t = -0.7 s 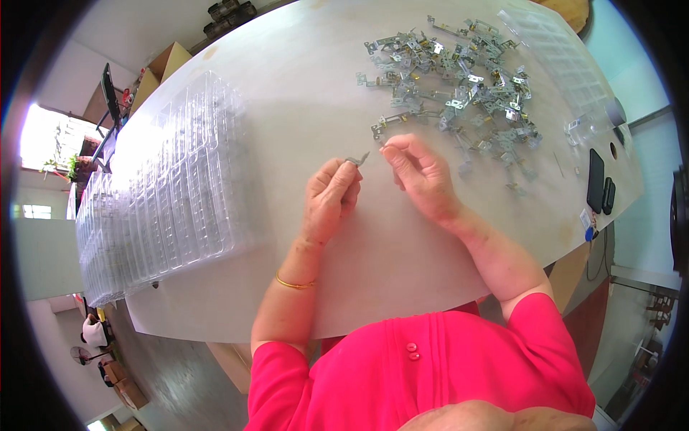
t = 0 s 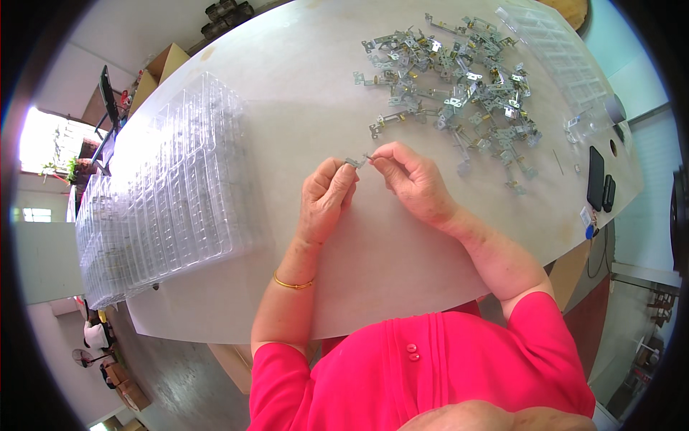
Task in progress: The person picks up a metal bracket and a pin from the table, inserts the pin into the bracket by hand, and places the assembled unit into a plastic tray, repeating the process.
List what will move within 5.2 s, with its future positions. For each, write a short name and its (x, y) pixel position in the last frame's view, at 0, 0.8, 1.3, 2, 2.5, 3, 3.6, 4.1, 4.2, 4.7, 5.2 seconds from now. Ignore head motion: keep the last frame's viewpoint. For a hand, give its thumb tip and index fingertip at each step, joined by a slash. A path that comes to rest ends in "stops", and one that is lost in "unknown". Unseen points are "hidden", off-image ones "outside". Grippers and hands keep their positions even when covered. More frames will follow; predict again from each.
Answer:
metal bracket: (353, 164) (359, 176) (374, 169) (362, 155) (366, 145) (346, 156) (347, 161) (136, 180) (115, 196) (118, 179) (123, 177)
thin metal pin: (369, 157) (370, 154) (378, 144) (368, 163) (380, 152) (377, 156) (386, 143) (390, 138) (387, 138) (409, 133) (416, 132)
left hand: (347, 164)/(353, 182) (368, 177)/(357, 182) (363, 183)/(368, 175) (364, 172)/(355, 157) (358, 163)/(353, 155) (348, 165)/(341, 164) (346, 178)/(338, 181) (134, 187)/(138, 186) (112, 197)/(114, 199) (123, 181)/(120, 184) (128, 182)/(124, 183)
right hand: (376, 164)/(376, 163) (377, 160)/(373, 160) (387, 148)/(381, 149) (380, 166)/(379, 160) (389, 158)/(391, 157) (386, 161)/(385, 161) (394, 150)/(390, 152) (399, 145)/(396, 148) (397, 146)/(393, 150) (416, 142)/(409, 142) (424, 140)/(419, 139)

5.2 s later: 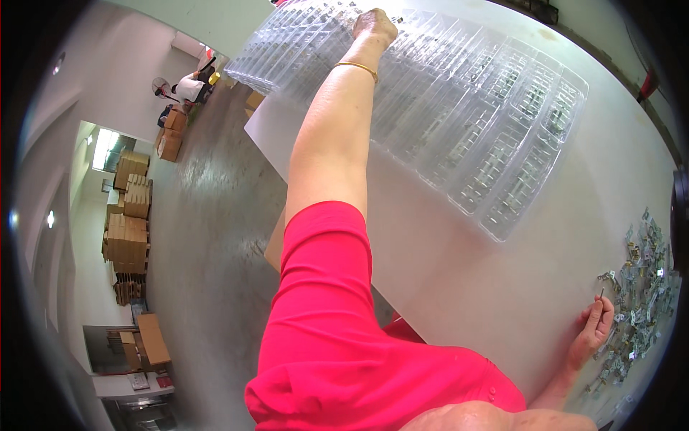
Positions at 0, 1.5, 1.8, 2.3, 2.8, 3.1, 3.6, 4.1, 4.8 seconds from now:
thin metal pin: (602, 293) (600, 301) (609, 307) (611, 306) (606, 303) (606, 298) (607, 249) stops
metal bracket with brass fitting: (613, 278) (613, 278) (613, 281) (591, 282) (589, 289) (594, 275) (593, 235) (594, 235) (595, 250)
left hand: (387, 27)/(380, 23) (578, 265)/(581, 262) (600, 269)/(607, 258) (581, 264)/(583, 261) (575, 281)/(583, 272) (582, 277)/(585, 266) (587, 244)/(588, 229) (586, 243)/(589, 228) (581, 248)/(595, 239)
right hand: (598, 303)/(597, 298) (596, 310)/(591, 307) (604, 314)/(598, 310) (606, 314)/(601, 311) (601, 312)/(598, 308) (600, 308)/(596, 305) (605, 260)/(602, 258) (603, 256)/(602, 256) (604, 258)/(605, 251)

